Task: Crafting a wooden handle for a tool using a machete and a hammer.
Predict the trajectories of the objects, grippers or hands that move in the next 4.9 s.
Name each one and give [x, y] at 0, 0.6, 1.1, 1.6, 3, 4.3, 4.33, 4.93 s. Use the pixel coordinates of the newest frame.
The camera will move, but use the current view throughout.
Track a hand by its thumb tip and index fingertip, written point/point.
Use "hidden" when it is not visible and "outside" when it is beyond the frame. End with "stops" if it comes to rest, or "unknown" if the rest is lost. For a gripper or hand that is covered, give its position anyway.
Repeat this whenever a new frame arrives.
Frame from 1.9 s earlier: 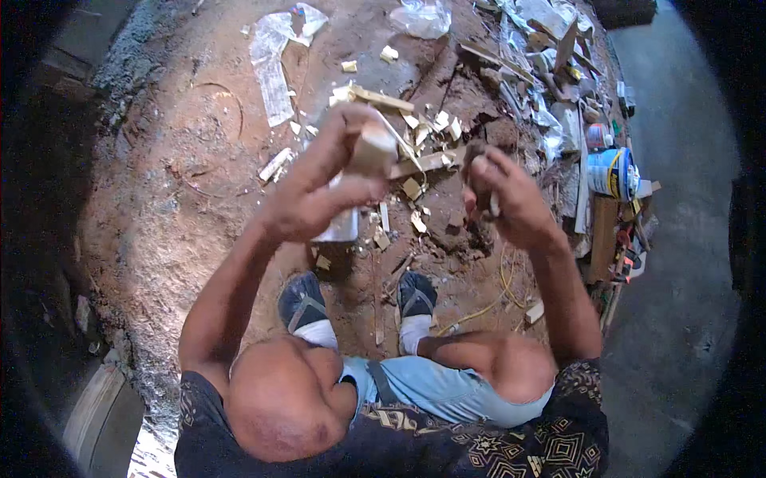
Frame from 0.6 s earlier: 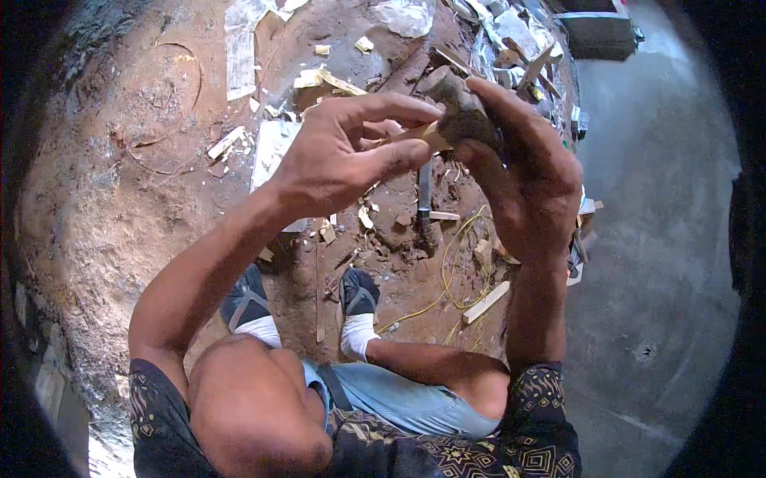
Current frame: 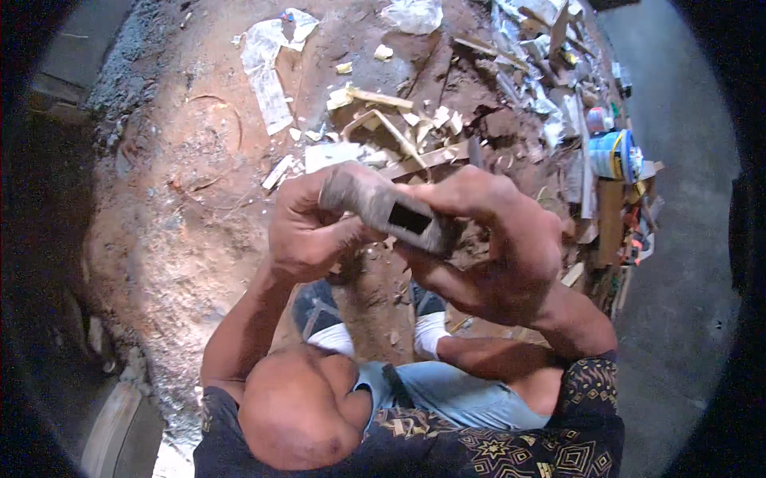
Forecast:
pale wooden handle: [408, 166] [415, 188] [420, 205] hidden [411, 189] [393, 237] [389, 242] [382, 274]
metal claw hammer head: [395, 213] [392, 252] [521, 186] [316, 166] [374, 131] [397, 150] [398, 154] [405, 185]
hammer with brown wooden handle: hidden hidden hidden hidden hidden [600, 161] [586, 157] [570, 200]
left hand: [370, 220]/[385, 197] [366, 260]/[377, 221] [458, 228]/[457, 168] [313, 179]/[281, 140] [396, 152]/[366, 88] [394, 187]/[379, 151] [397, 191]/[381, 152] [400, 212]/[390, 179]
right hand: [414, 242]/[425, 189] [412, 271]/[407, 223] [518, 210]/[525, 162] [376, 197]/[357, 126] [627, 233]/[630, 233] [606, 268]/[598, 224] [600, 275]/[593, 229] [562, 310]/[577, 259]

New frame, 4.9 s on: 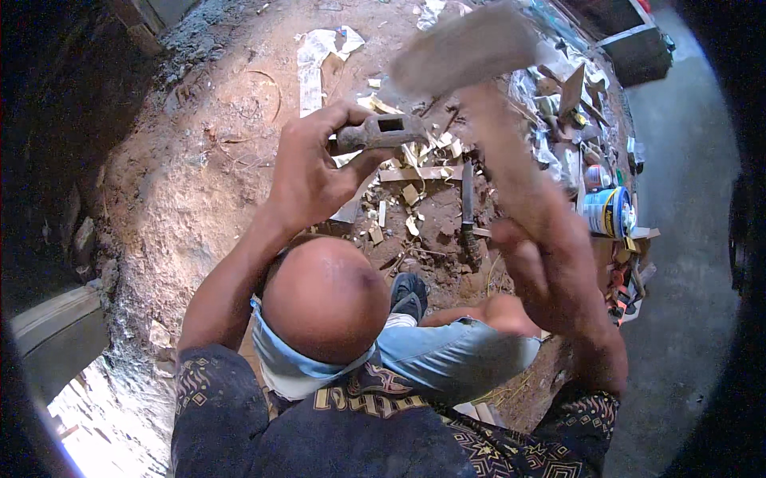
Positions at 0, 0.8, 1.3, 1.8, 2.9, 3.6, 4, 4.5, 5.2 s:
pale wooden handle: [354, 197] [360, 195] [351, 165] [349, 164] [358, 192] [353, 184] [357, 157] [362, 141] [362, 162]
metal claw hammer head: [385, 130] [385, 137] [391, 136] [389, 136] [382, 131] [373, 116] [374, 82] [413, 58] [382, 218]
hammer with brown wooden handle: [493, 125] [538, 128] [535, 124] [487, 129] [461, 124] [458, 158] [431, 197] stops
left hand: [378, 152]/[375, 122] [379, 157]/[377, 130] [386, 156]/[383, 127] [386, 157]/[377, 130] [380, 151]/[369, 128] [378, 142]/[371, 114] [378, 114]/[373, 98] [379, 122]/[390, 108] [362, 177]/[378, 143]
right hand: [500, 227]/[512, 185] [520, 231]/[521, 191] [502, 235]/[510, 190] [498, 223]/[507, 191] [491, 219]/[499, 192] [462, 190]/[473, 181] [430, 122]/[445, 82] [419, 45]/[417, 61] [423, 200]/[429, 196]

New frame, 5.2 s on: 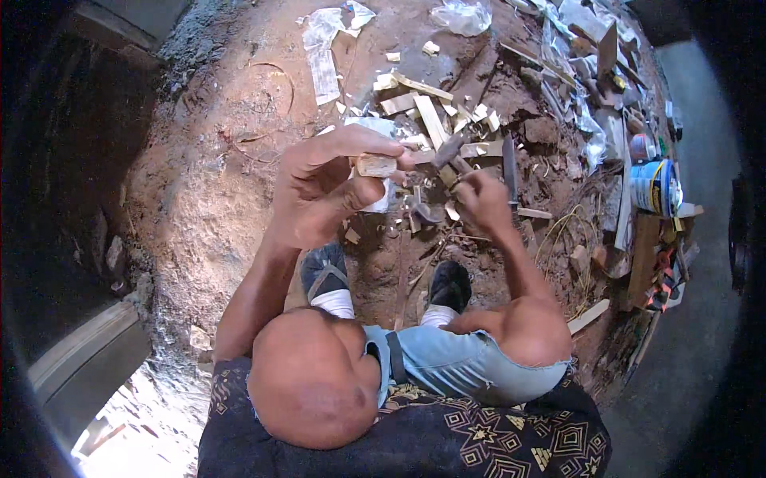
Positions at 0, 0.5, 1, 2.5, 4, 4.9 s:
pale wooden handle: [376, 170] [367, 168] [362, 142] [511, 252] [513, 261] [456, 298]
machete: [510, 177] [510, 177] [521, 176] [527, 284] [533, 285] [536, 281]
left hand: [378, 189]/[394, 142] [374, 162]/[389, 133] [392, 148]/[380, 120] [518, 306]/[518, 252] [523, 302]/[518, 245] [470, 334]/[463, 295]
right hand: [459, 184]/[466, 179] [508, 203]/[516, 206] [525, 198]/[529, 204] [526, 294]/[538, 283] [540, 298]/[548, 295] [542, 301]/[550, 298]

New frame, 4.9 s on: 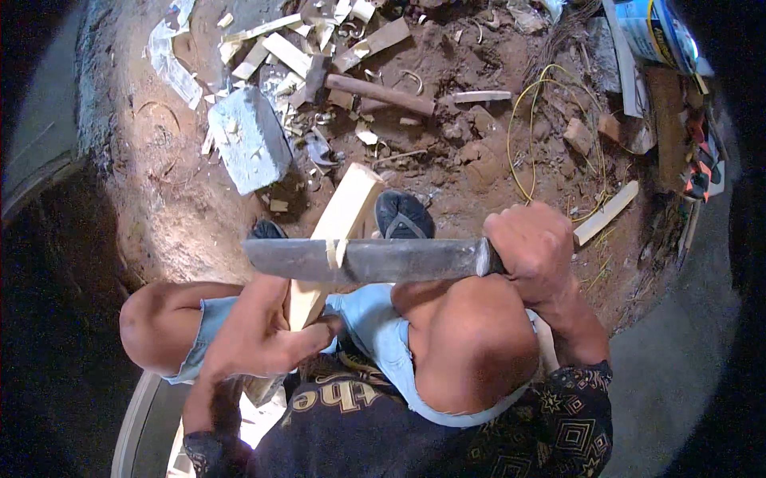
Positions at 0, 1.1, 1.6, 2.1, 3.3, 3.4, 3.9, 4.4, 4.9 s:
pale wooden handle: [311, 287] [326, 232] [351, 230] [345, 242] [237, 265] [250, 255] [280, 237] [349, 229] [333, 300]
machete: [393, 259] [374, 252] [372, 261] [380, 264] [475, 135] [480, 134] [433, 158] [367, 251] [385, 240]
left hand: [333, 329]/[331, 274] [354, 291]/[339, 204] [376, 298]/[368, 233] [366, 312]/[359, 256] [204, 224]/[254, 233] [221, 233]/[256, 214] [286, 237]/[299, 205] [373, 301]/[363, 242] [359, 332]/[345, 267]
right hand: [484, 246]/[499, 239] [457, 264]/[480, 232] [465, 252]/[478, 232] [469, 251]/[489, 234] [479, 210]/[495, 211] [478, 210]/[493, 212] [463, 230]/[492, 218] [458, 249]/[471, 222] [472, 245]/[493, 232]

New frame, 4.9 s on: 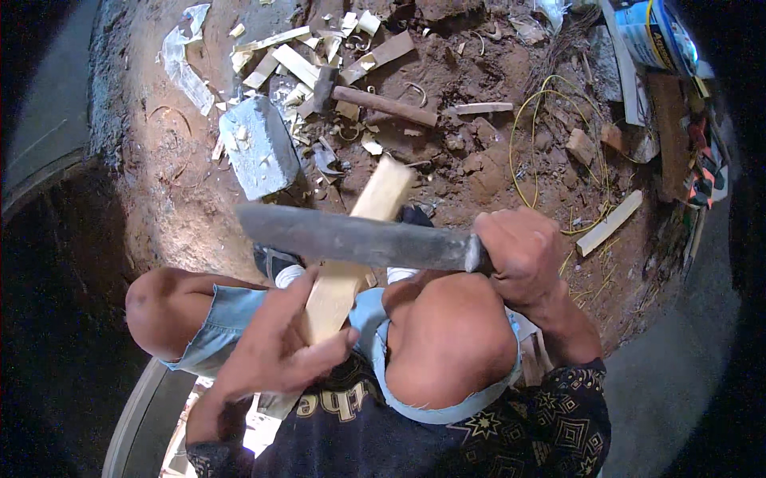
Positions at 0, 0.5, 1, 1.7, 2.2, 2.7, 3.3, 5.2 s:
pale wooden handle: [330, 299] [333, 291] [307, 324] [310, 284] [335, 283] [335, 289] [307, 334] [310, 322]
machete: [383, 244] [368, 259] [368, 263] [368, 239] [372, 252] [364, 256] [385, 241] [374, 258]
left hand: [354, 330]/[343, 268] [345, 339]/[337, 278] [320, 365]/[299, 299] [330, 319]/[314, 268] [344, 327]/[336, 273] [347, 332]/[336, 276] [318, 375]/[303, 315] [319, 345]/[308, 307]
right hand: [467, 249]/[488, 236] [462, 250]/[474, 234] [464, 252]/[482, 237] [448, 259]/[474, 231] [461, 248]/[475, 234] [459, 251]/[471, 236] [464, 260]/[478, 235] [462, 256]/[477, 237]

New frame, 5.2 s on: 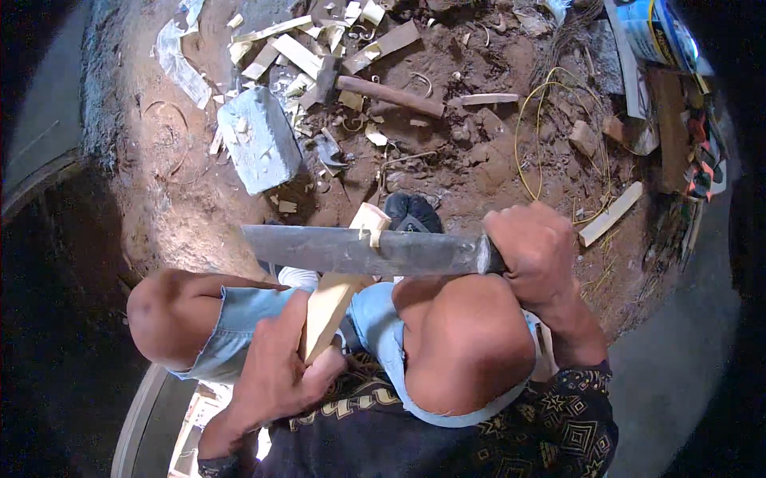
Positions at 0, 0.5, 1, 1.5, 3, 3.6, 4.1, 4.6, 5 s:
pale wooden handle: [323, 323] [333, 275] [351, 291] [317, 333] [327, 314] [262, 346] [358, 252] [348, 300] [311, 335]
machete: [389, 253] [376, 238] [387, 250] [389, 249] [389, 251] [428, 199] [370, 252] [384, 262] [398, 236]
left hand: [334, 347]/[321, 307] [357, 287]/[350, 262] [363, 315]/[361, 294] [333, 343]/[332, 301] [353, 339]/[347, 320] [304, 387]/[294, 364] [377, 277]/[384, 275] [373, 306]/[368, 291] [341, 356]/[331, 334]
right hand: [479, 250]/[495, 231] [464, 246]/[483, 224] [482, 241]/[493, 235] [476, 253]/[494, 231] [480, 246]/[496, 232] [481, 258]/[508, 240] [467, 244]/[478, 230] [481, 242]/[495, 238] [474, 259]/[498, 238]

